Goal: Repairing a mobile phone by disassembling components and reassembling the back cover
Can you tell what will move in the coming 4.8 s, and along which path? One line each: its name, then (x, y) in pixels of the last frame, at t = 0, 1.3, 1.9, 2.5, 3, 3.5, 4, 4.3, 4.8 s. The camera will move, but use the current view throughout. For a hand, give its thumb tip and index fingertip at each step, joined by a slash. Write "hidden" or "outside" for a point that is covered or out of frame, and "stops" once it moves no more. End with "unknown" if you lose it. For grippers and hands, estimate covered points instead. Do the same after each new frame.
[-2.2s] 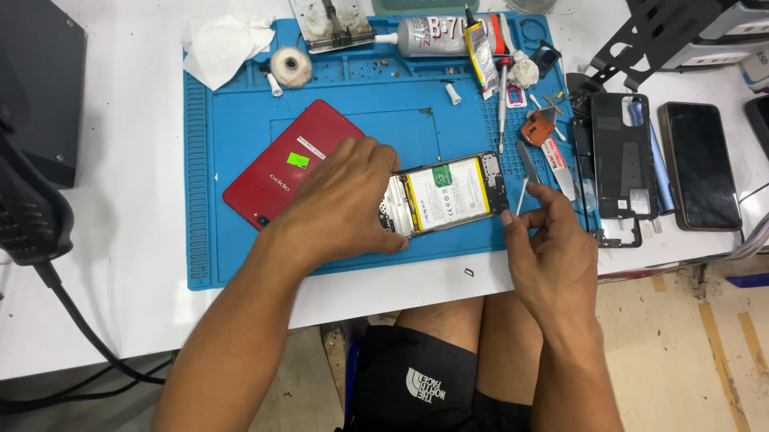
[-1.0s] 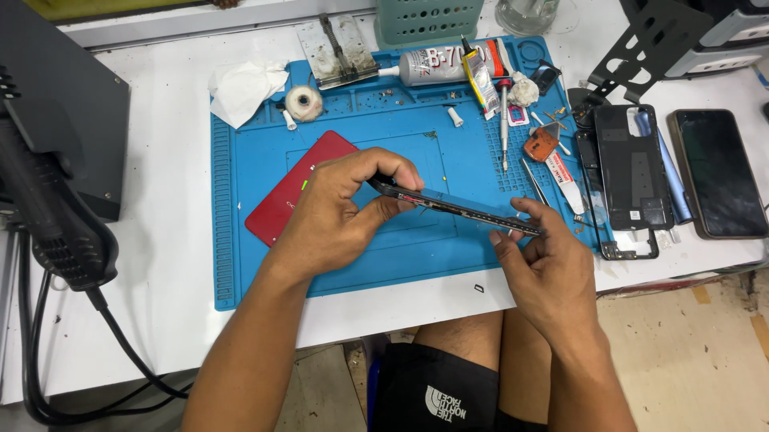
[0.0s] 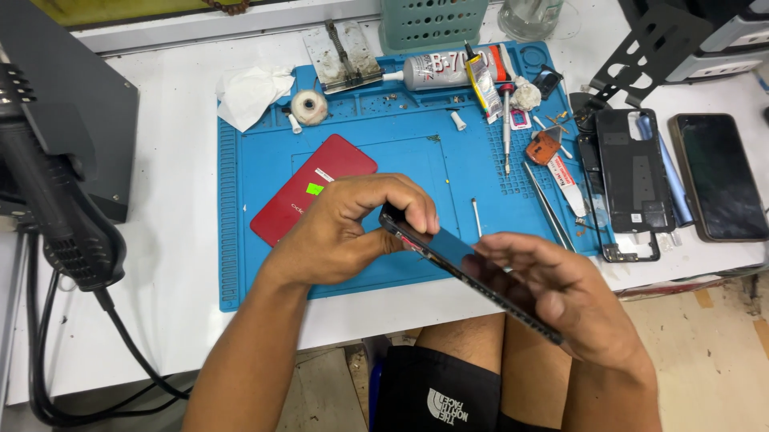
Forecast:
black phone with back cover removed: (473, 272) (474, 232) (466, 234) (463, 240) stops
left hand: (418, 234)/(420, 227) (462, 232)/(459, 221) (455, 235)/(435, 147) (451, 238)/(457, 167) stops
right hand: (548, 303)/(488, 240) (474, 294)/(481, 223) (464, 296)/(479, 225) (453, 298)/(475, 225) stops

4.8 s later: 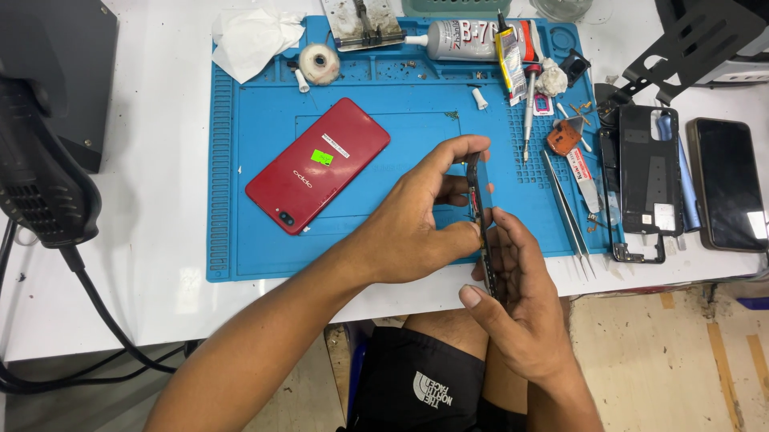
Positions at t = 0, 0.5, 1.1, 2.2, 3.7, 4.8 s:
left hand: (475, 226)/(491, 147) (479, 236)/(493, 141) (484, 240)/(491, 141) (483, 238)/(493, 143) (485, 248)/(501, 145) (486, 254)/(499, 149)

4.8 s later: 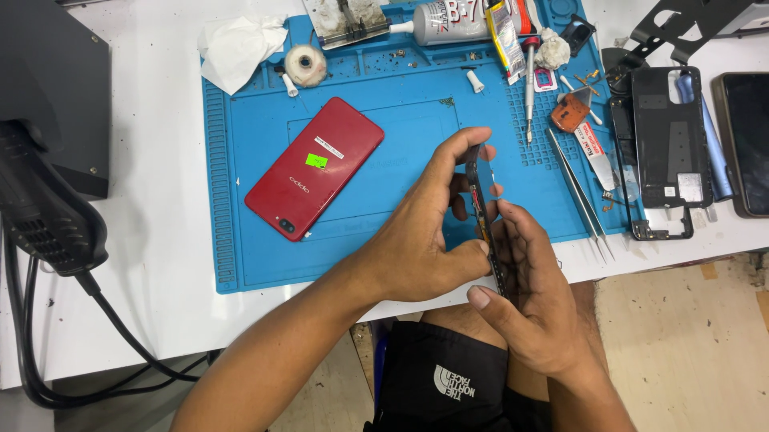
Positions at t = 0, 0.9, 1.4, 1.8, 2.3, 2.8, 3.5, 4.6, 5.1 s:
black phone with back cover removed: (490, 223) (490, 221) (501, 222) (495, 218) (499, 222) (512, 225) (507, 225) stops
left hand: (484, 248)/(490, 136) (479, 240)/(491, 135) (496, 241)/(487, 136) (477, 245)/(475, 139) (480, 250)/(478, 139) (502, 247)/(498, 138) (494, 249)/(486, 139) (499, 242)/(496, 132) (505, 241)/(495, 134)
right hand: (476, 292)/(503, 205) (477, 291)/(503, 205) (488, 294)/(515, 200) (498, 298)/(517, 202) (505, 302)/(524, 205) (504, 302)/(531, 210) (504, 302)/(529, 210) (480, 288)/(510, 207) (479, 287)/(510, 206)

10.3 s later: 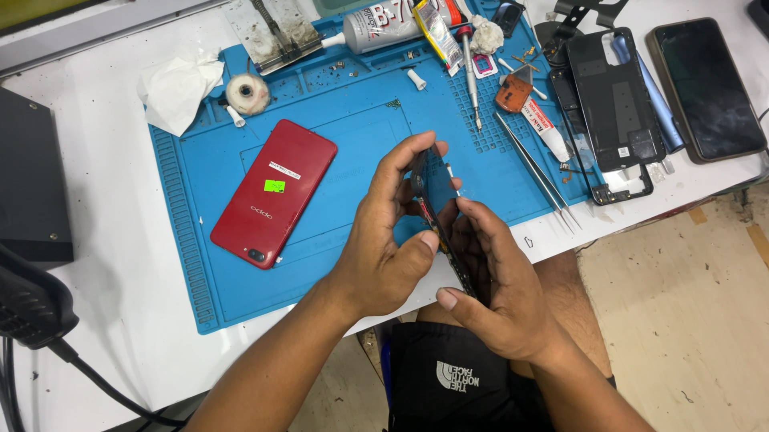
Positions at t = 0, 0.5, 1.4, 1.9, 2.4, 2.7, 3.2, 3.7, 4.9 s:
left hand: (434, 236)/(430, 140) (420, 244)/(432, 143) (430, 241)/(435, 142) (440, 234)/(433, 141) (428, 242)/(434, 143) (437, 233)/(434, 141) stops

